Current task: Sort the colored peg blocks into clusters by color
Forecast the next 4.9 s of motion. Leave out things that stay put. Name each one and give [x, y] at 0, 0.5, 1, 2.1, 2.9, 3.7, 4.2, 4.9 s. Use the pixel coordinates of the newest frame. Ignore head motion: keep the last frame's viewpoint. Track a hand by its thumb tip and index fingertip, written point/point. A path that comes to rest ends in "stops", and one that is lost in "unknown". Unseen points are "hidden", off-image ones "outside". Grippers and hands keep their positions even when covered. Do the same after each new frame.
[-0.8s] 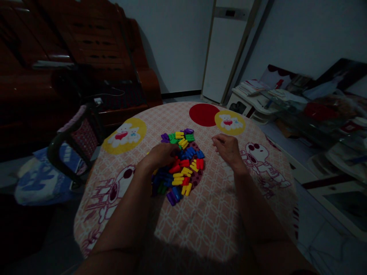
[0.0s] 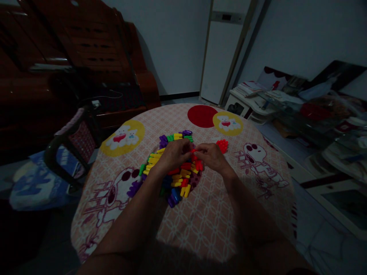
red peg block: [193, 154] [231, 142] [228, 144] [228, 143] hidden hidden hidden hidden
red peg block: hidden hidden [169, 165] [178, 155] [236, 140] [230, 147] hidden hidden
red peg block: [174, 171] [174, 171] [174, 171] [174, 171] [174, 171] [174, 171] [178, 162] [182, 150]
left hand: [190, 153]/[191, 151] [177, 160]/[177, 157] [172, 162]/[175, 156] [176, 153]/[180, 148] [194, 148]/[197, 140] [185, 148]/[187, 143] [176, 171]/[179, 166] [186, 145]/[181, 147]
right hand: [196, 153]/[194, 154] [235, 141]/[235, 142] [232, 141]/[230, 144] [191, 154]/[189, 150] [230, 144]/[234, 139] [231, 152]/[234, 146] [218, 148]/[218, 147] [187, 157]/[181, 152]

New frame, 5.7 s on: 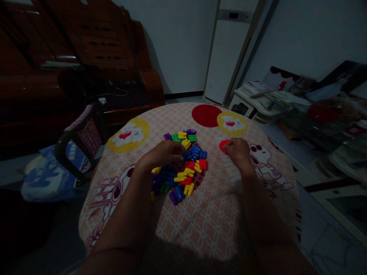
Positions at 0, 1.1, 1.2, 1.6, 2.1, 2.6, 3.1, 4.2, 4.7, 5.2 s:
red peg block: [190, 165] hidden hidden [198, 153] [202, 154] [231, 142] [231, 149] hidden hidden hidden
red peg block: [203, 164] [203, 164] [203, 164] [203, 164] [203, 164] [203, 164] [203, 164] [201, 176] [244, 144] [239, 151]
left hand: [182, 159]/[184, 155] [193, 166]/[197, 164] [193, 166]/[197, 164] [199, 154]/[195, 149] [200, 154]/[196, 150] [197, 149]/[194, 147] [194, 156]/[193, 154] [189, 166]/[191, 163] [192, 187]/[199, 178] [187, 170]/[191, 167]
right hand: [225, 146]/[226, 149] [211, 150]/[211, 151] [210, 150]/[210, 152] [198, 158]/[199, 157] [197, 160]/[198, 160] [229, 145]/[230, 149] [235, 153]/[232, 155] [206, 174]/[207, 174] [243, 146]/[246, 146] [242, 153]/[239, 152]

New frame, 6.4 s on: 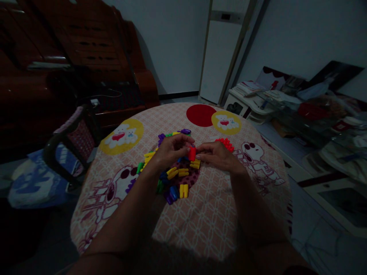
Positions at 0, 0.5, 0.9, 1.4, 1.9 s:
red peg block: [192, 154] [194, 146] [205, 141] [217, 144] [219, 144]
left hand: [193, 151]/[193, 144] [193, 147]/[190, 144] [207, 153]/[203, 144] [243, 225]/[245, 220] [201, 181]/[204, 174]
right hand: [196, 158]/[194, 158] [195, 149]/[196, 146] [208, 143]/[208, 139] [220, 148]/[217, 148] [219, 142]/[218, 142]

